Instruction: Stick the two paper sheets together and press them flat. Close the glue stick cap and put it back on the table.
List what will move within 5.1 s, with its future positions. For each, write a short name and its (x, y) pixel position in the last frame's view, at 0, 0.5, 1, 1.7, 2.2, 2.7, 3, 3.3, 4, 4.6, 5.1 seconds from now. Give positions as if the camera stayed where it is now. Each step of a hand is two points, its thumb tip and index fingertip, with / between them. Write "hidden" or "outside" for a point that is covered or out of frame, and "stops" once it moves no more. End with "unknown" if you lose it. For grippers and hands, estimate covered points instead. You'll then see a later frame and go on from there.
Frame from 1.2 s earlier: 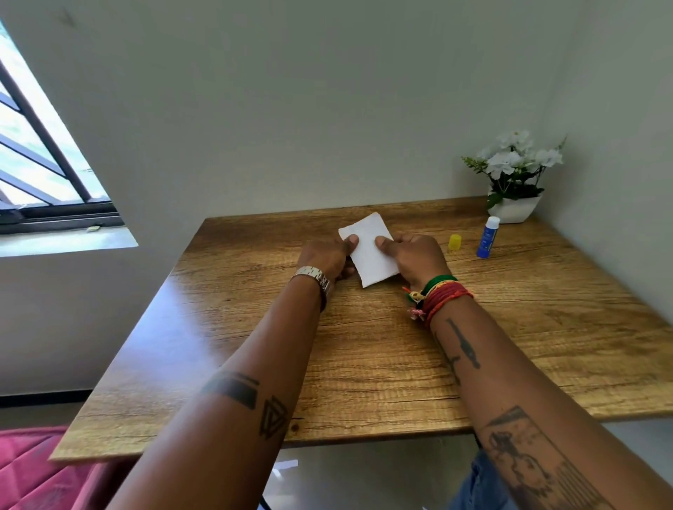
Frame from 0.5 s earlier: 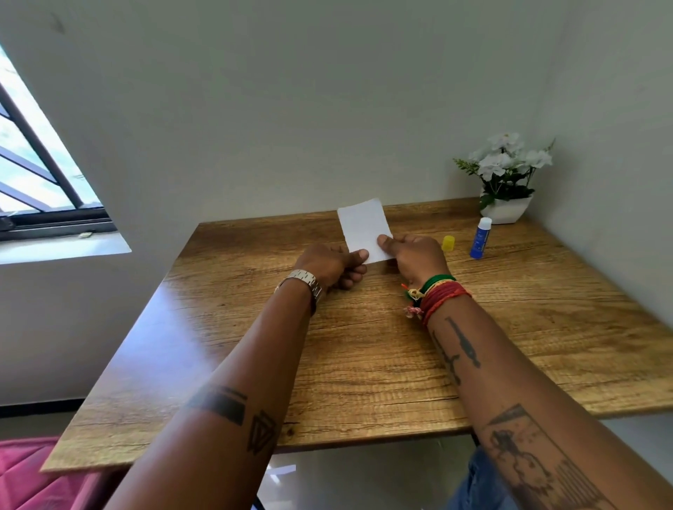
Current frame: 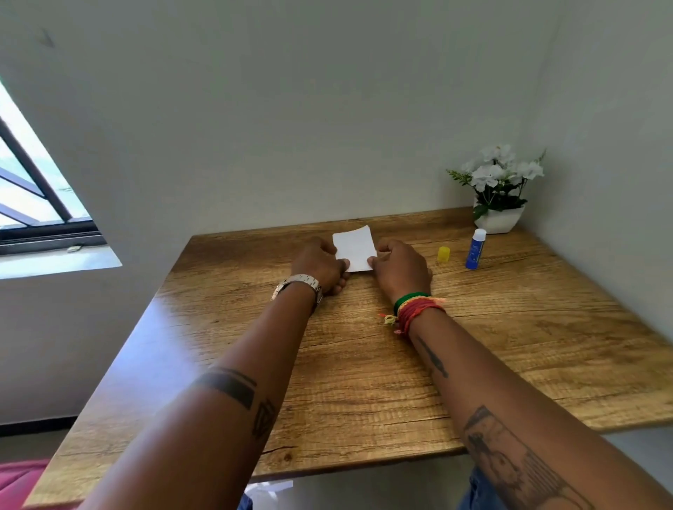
blue glue stick: (475, 249) (475, 249) (475, 249) (475, 249) (476, 247) (477, 246) (463, 235) (387, 235) (390, 243) stops
left hand: (345, 263)/(336, 254) (355, 266)/(344, 264) (351, 265)/(343, 247) (373, 237)/(371, 241) (440, 244)/(441, 246) (462, 239)/(460, 240) (449, 226)/(450, 226) (394, 237)/(390, 229) (396, 241)/(390, 234) stops
right hand: (372, 255)/(378, 246) (368, 263)/(362, 253) (357, 263)/(367, 238) (394, 243)/(392, 246) (469, 223)/(465, 229) (464, 257)/(489, 238) (453, 238)/(460, 231) (389, 252)/(382, 243) (380, 266)/(389, 265) (380, 263)/(376, 259) (379, 264)/(376, 260)

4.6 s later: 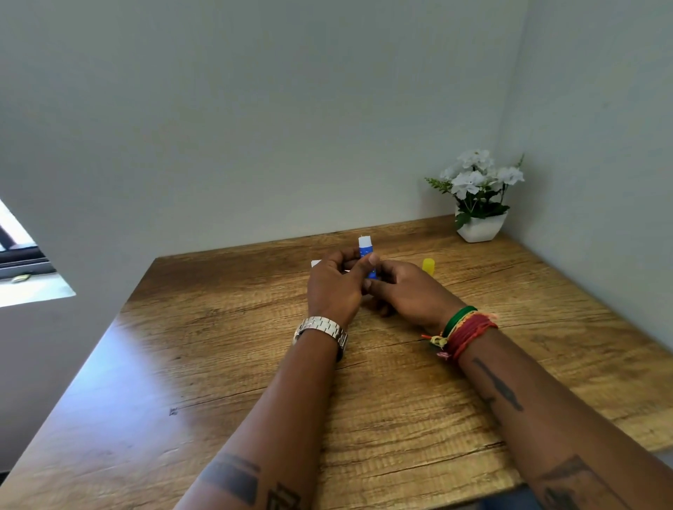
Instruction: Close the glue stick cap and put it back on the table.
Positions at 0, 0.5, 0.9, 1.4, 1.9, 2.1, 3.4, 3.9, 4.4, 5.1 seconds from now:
blue glue stick: (368, 257) (369, 256) (371, 256) (372, 262) (377, 267) (381, 267) (379, 269) (376, 268) (388, 260) (452, 253)
yellow glue stick cap: (428, 266) (428, 266) (428, 266) (420, 254) (412, 241) (404, 239) (383, 245) (379, 242) (387, 240) (454, 237)
left hand: (374, 254)/(365, 248) (375, 254)/(367, 249) (377, 254)/(366, 246) (380, 253)/(369, 247) (389, 265)/(383, 251) (391, 268)/(385, 254) (383, 253)/(388, 262) (380, 254)/(382, 254) (385, 265)/(379, 252) (419, 263)/(422, 260)
right hand: (361, 280)/(357, 275) (361, 281)/(357, 276) (361, 284)/(366, 278) (407, 251)/(409, 239) (413, 244)/(414, 232) (411, 241)/(409, 230) (368, 295)/(379, 232) (364, 297)/(380, 225) (382, 269)/(382, 251) (447, 262)/(453, 257)

